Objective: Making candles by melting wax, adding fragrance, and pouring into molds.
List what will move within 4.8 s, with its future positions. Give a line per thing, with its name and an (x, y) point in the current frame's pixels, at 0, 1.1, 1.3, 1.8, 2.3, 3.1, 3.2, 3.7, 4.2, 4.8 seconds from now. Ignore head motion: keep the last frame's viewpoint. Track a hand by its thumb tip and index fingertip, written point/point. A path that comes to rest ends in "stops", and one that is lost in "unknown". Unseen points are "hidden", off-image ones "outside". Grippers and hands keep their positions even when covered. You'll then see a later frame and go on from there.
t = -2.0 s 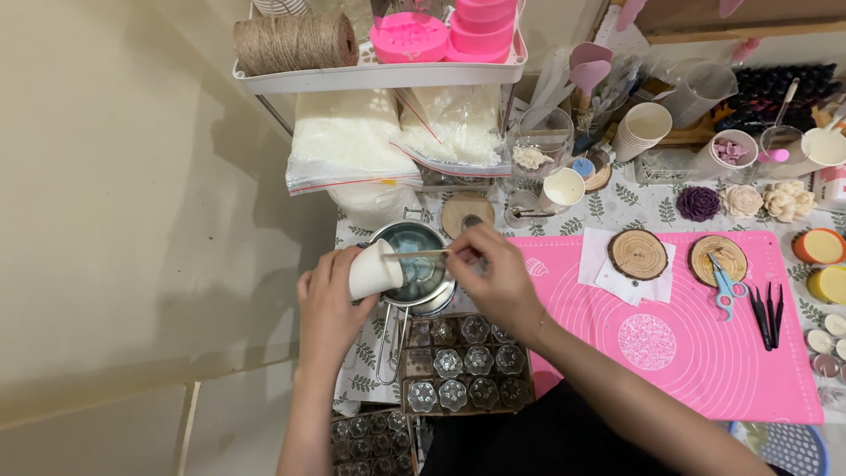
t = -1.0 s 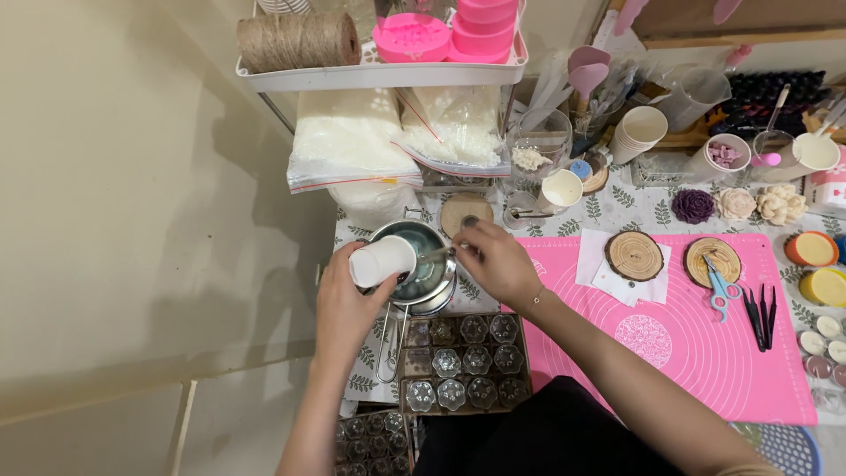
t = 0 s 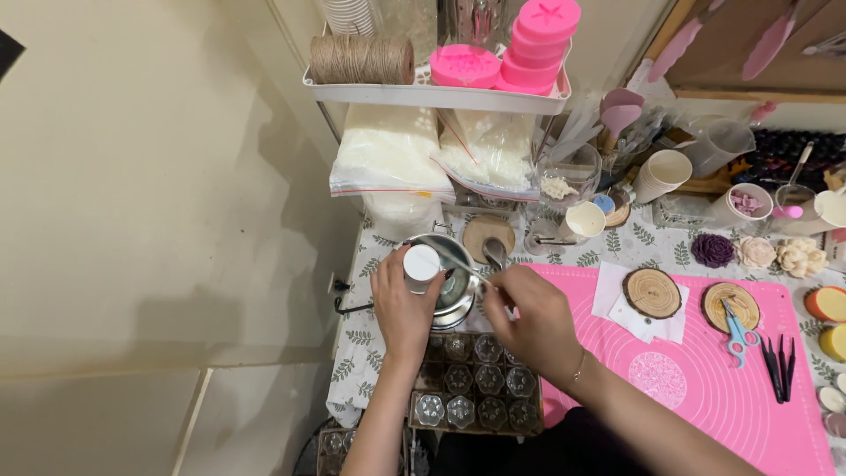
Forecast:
white paper cup: (422, 267) (433, 261) (429, 268) (397, 263) (381, 274) (402, 274) (410, 277) (373, 276) (497, 308) (641, 304)
wooden stir stick: (457, 262) (466, 270) (474, 290) (515, 241) (486, 285) (473, 299) (460, 312) (468, 290) (566, 309) (662, 310)
left hand: (443, 271)/(408, 244) (451, 272)/(418, 245) (450, 271)/(415, 245) (407, 263)/(371, 248) (341, 276)/(372, 271) (394, 274)/(369, 266) (404, 276)/(378, 265) (347, 291)/(351, 279) (460, 297)/(488, 295) (610, 286)/(634, 289)
right hand: (486, 288)/(491, 287) (490, 304)/(498, 305) (496, 307)/(498, 300) (536, 284)/(539, 285) (512, 321)/(515, 319) (496, 320)/(498, 323) (477, 327)/(480, 328) (494, 323)/(501, 320) (589, 347)/(591, 345) (737, 330)/(750, 318)

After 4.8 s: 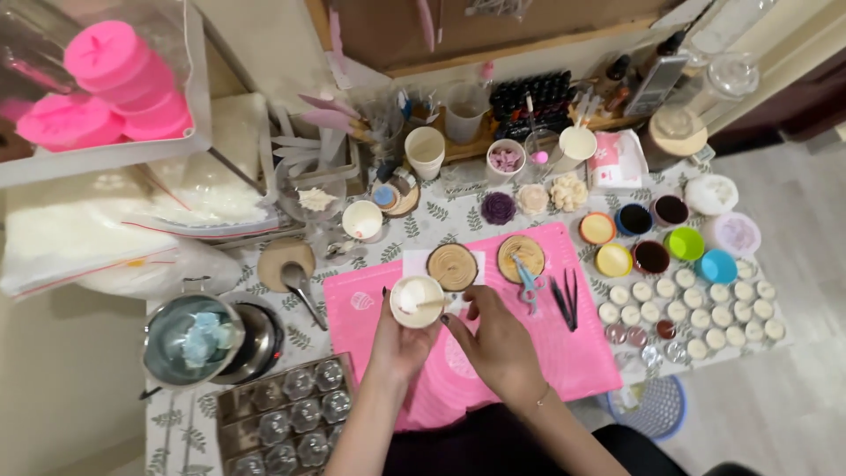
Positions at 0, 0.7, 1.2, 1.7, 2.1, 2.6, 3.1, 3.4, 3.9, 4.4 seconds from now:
white paper cup: (416, 301) (420, 227) (397, 302) (385, 273) (398, 235) (393, 228) stops
white paper cup with red smear inside: (362, 221) (362, 221) (360, 224) (416, 216) (469, 212) (432, 263) (349, 293) (341, 300) (368, 292) (372, 303)
wooden stir stick: (431, 303) (433, 227) (408, 294) (399, 270) (412, 231) (404, 213) (403, 229) (406, 226) (346, 276) (344, 299)
left hand: (388, 292)/(413, 286) (404, 224)/(416, 216) (374, 299)/(395, 283) (370, 271)/(391, 261) (382, 234)/(406, 227) (448, 290)/(394, 246) (373, 300)/(336, 282) (359, 308)/(326, 293) (383, 310)/(338, 283) (394, 323)/(345, 287)
right hand: (450, 323)/(466, 303) (518, 273)/(516, 266) (377, 239)/(354, 194) (416, 233)/(410, 184) (462, 228)/(473, 177) (434, 278)/(427, 217) (408, 225)/(411, 210) (417, 220)/(418, 216) (403, 276)/(387, 266) (398, 309)/(376, 297)

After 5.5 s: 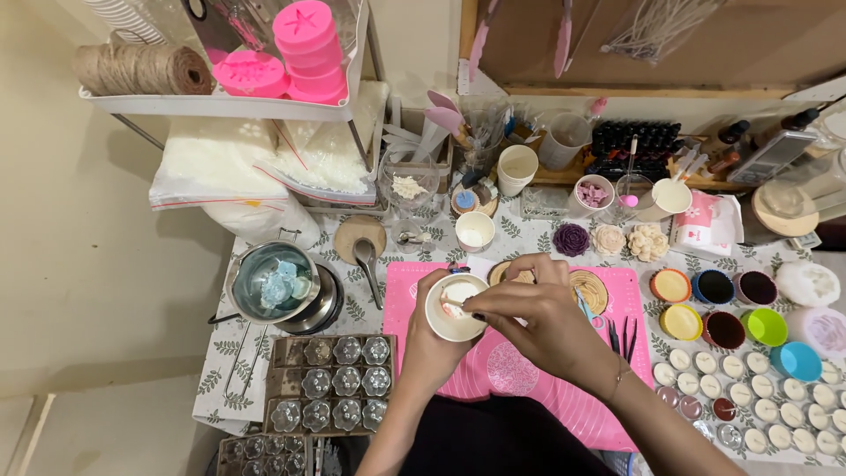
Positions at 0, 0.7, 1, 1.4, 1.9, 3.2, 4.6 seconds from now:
white paper cup with red smear inside: (457, 307) (460, 298) (462, 297) (466, 298) (470, 300) (471, 294) (491, 298)
wooden stir stick: (456, 303) (456, 293) (468, 298) (464, 298) (473, 301) (473, 295) (499, 298)
left hand: (486, 327)/(449, 274) (494, 304)/(445, 269) (494, 308)/(454, 269) (500, 312)/(450, 265) (502, 314)/(457, 264) (501, 310)/(459, 262) (510, 317)/(482, 263)
right hand: (483, 319)/(469, 305) (478, 303)/(470, 289) (483, 302)/(476, 291) (488, 303)/(481, 291) (496, 304)/(488, 294) (497, 307)/(490, 294) (515, 303)/(511, 289)

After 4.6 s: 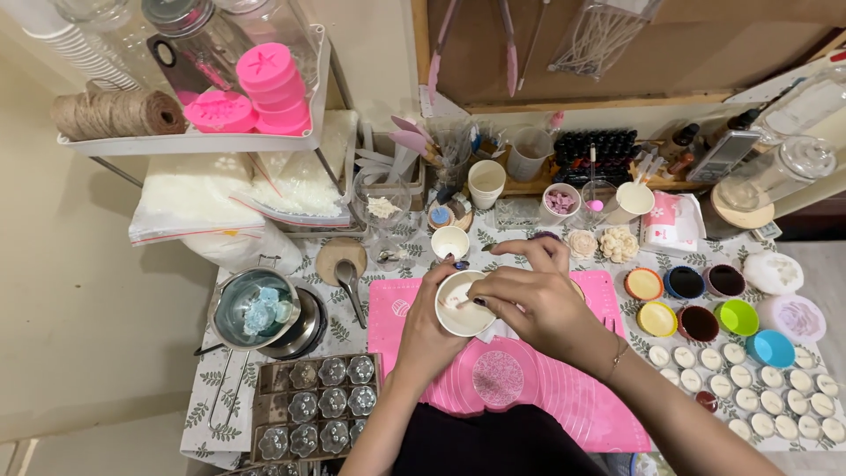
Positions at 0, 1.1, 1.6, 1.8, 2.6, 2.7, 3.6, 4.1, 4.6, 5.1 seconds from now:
white paper cup with red smear inside: (465, 304) (610, 340) (609, 283) stops
wooden stir stick: (464, 301) (698, 341) (698, 342) (682, 348) (467, 305) (433, 301) (363, 299) (613, 320) (691, 328) (681, 329)
small metal spoon: (391, 257) hidden hidden hidden hidden hidden (383, 245) (690, 356) (769, 343) (767, 347)
left hand: (484, 322)/(454, 271) (606, 363)/(607, 310) (624, 303)/(601, 261) (625, 326)/(591, 278) (481, 326)/(487, 323) (451, 327)/(452, 318) (372, 325)/(382, 311) (598, 342)/(607, 340) (676, 337)/(674, 338) (668, 337)/(666, 339)
right hand: (482, 306)/(477, 293) (747, 376)/(727, 360) (736, 383)/(717, 367) (705, 372)/(694, 357) (508, 325)/(499, 322) (478, 306)/(474, 301) (438, 252)/(436, 249) (691, 399)/(675, 381) (747, 386)/(747, 367) (727, 388)/(731, 364)

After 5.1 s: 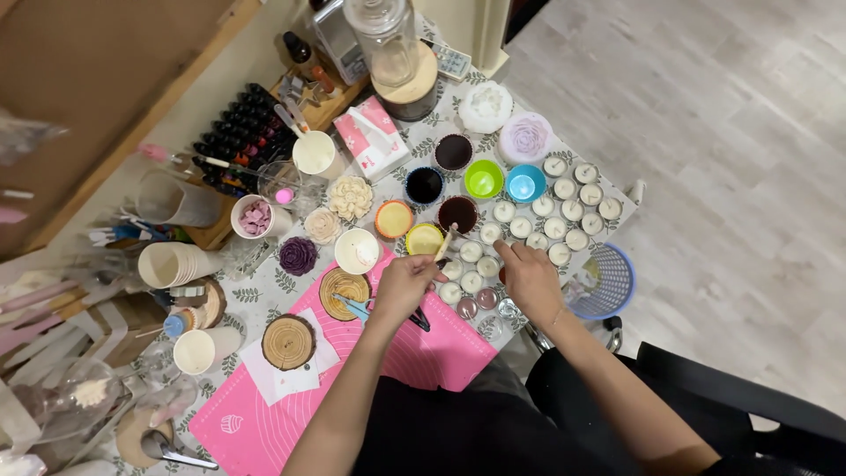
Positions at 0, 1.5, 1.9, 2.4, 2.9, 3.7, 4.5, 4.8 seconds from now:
small metal spoon: (478, 239) (479, 233) (478, 235) (488, 233) (487, 235) (493, 230) (486, 234) (496, 232)
left hand: (436, 266)/(442, 263) (428, 269)/(431, 261) (433, 259)/(432, 253) (432, 251)/(432, 242) (431, 259)/(437, 235) (429, 267)/(429, 246) (435, 247)/(436, 231) (431, 248)/(432, 235)

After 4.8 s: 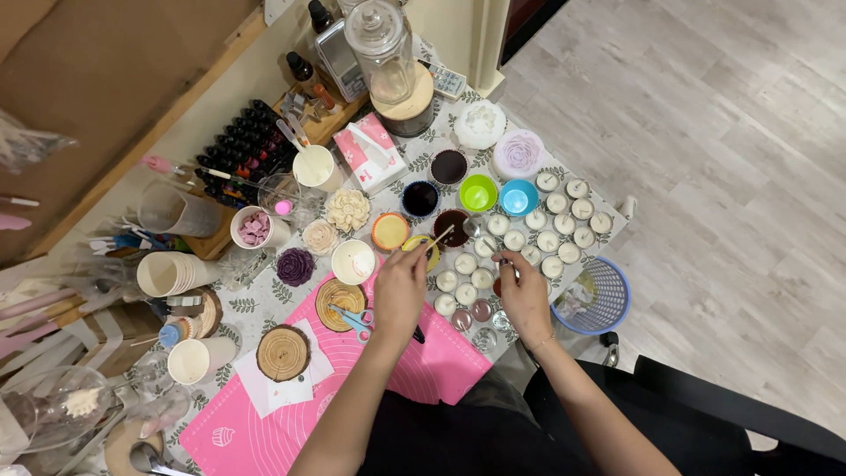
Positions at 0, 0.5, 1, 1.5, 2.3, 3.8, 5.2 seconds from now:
white paper cup with red smear inside: (353, 262) (353, 262) (353, 262) (353, 262) (353, 262) (296, 287) (191, 339)
wooden stir stick: (439, 239) (318, 309) (232, 403) outside outside outside (197, 475)
small metal spoon: (485, 242) (465, 265) (350, 351) (258, 421) (125, 437) (114, 442) (114, 442)
left hand: (422, 257)/(423, 244) (326, 345)/(337, 335) (248, 430)/(261, 411) outside outside outside outside
right hand: (505, 266)/(498, 258) (482, 284)/(474, 279) (387, 374)/(377, 363) (287, 448)/(287, 433) (159, 412)/(168, 399) (297, 307)/(302, 254) (205, 350)/(183, 301)

